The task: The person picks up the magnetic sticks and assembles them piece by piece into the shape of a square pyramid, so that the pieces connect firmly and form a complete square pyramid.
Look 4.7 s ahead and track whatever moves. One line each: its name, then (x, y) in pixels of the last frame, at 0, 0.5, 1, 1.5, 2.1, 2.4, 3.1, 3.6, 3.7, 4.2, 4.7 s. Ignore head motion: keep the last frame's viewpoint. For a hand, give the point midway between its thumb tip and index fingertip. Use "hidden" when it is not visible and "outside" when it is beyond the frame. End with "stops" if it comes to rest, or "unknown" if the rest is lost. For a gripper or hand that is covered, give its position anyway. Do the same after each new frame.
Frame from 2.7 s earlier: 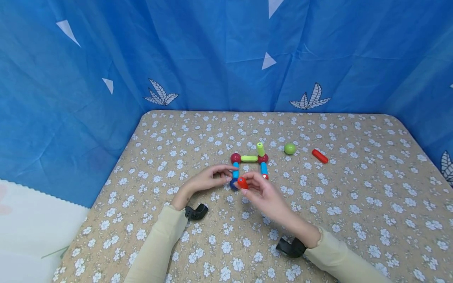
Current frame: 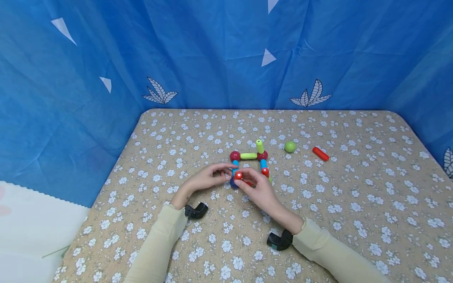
red magnetic stick: (239, 176) (239, 176) (240, 177) (243, 184) (245, 189) (255, 185) (269, 177) (273, 173) stops
square frame of magnetic sticks and balls: (250, 169) (250, 169) (250, 169) (250, 173) (248, 178) (253, 177) (255, 176) stops
lime green magnetic stick: (260, 146) (260, 146) (260, 146) (256, 149) (251, 152) (249, 151) (239, 158) stops
red magnetic stick: (265, 172) (265, 172) (266, 172) (268, 175) (269, 175) (273, 170) (271, 157) (269, 153) stops
left hand: (233, 173) (233, 173) (230, 168) (227, 161) (229, 169) (231, 172) (237, 187) (243, 186) stops
right hand: (235, 178) (235, 178) (236, 179) (239, 187) (242, 191) (252, 188) (267, 178) (271, 171) (272, 171) (276, 169) (317, 148)

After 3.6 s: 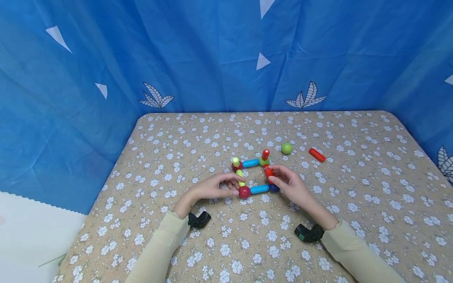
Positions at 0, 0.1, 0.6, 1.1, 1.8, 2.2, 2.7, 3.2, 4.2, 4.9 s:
red magnetic stick: (317, 155) (317, 155) (317, 155) (316, 154) (312, 154) (303, 160) (295, 160) (276, 170) (243, 186) (244, 187)
right hand: (268, 173) (268, 173) (273, 171) (313, 149) (312, 155) (304, 157) (295, 156) (274, 169) (241, 186) (267, 165)

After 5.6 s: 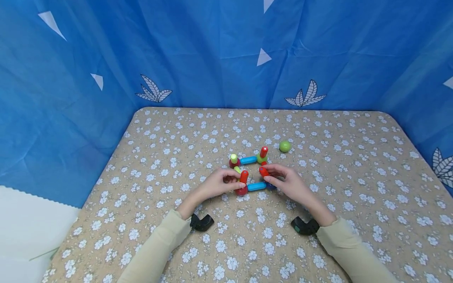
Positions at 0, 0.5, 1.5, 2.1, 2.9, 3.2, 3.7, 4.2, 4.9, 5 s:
lime green magnetic stick: (234, 159) (234, 159) (234, 159) (233, 159) (239, 162) (241, 164) stops
red magnetic stick: (263, 152) (263, 152) (263, 152) (264, 154) (261, 160) (261, 161) stops
left hand: (243, 187) (245, 185) (244, 186) (229, 159) (241, 163) (242, 164) (244, 167) (240, 165) (248, 179) (247, 179)
right hand: (263, 174) (260, 175) (260, 176) (264, 155) (258, 161) (258, 162) (255, 166) (258, 165) (258, 178) (258, 179)

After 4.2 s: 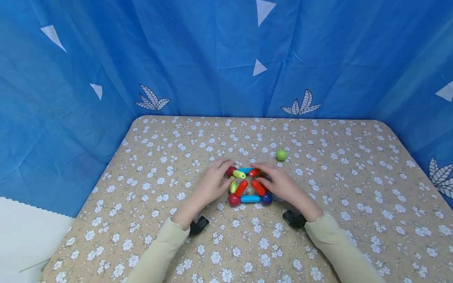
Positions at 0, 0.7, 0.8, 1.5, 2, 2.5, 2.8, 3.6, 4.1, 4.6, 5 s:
green magnetic ball: (282, 155) (282, 155) (282, 155) (282, 155) (282, 155) (280, 158) (268, 160) (248, 174) stops
left hand: (235, 173) (244, 187) (243, 187) (243, 188) (242, 188) (242, 188) (242, 188) (242, 188) (233, 177) (241, 185) (242, 186)
right hand: (254, 173) (254, 186) (253, 187) (254, 185) (284, 154) (276, 158) (263, 160) (244, 176) (250, 177) (252, 176) (253, 191)

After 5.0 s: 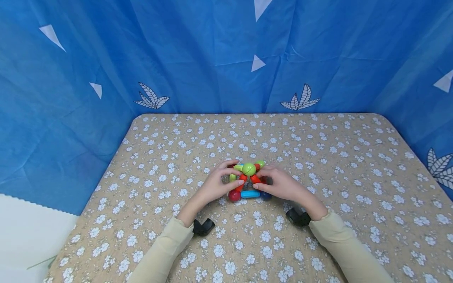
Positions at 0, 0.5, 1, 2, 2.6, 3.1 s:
right hand: (254, 186) (255, 185) (252, 175) (255, 177) stops

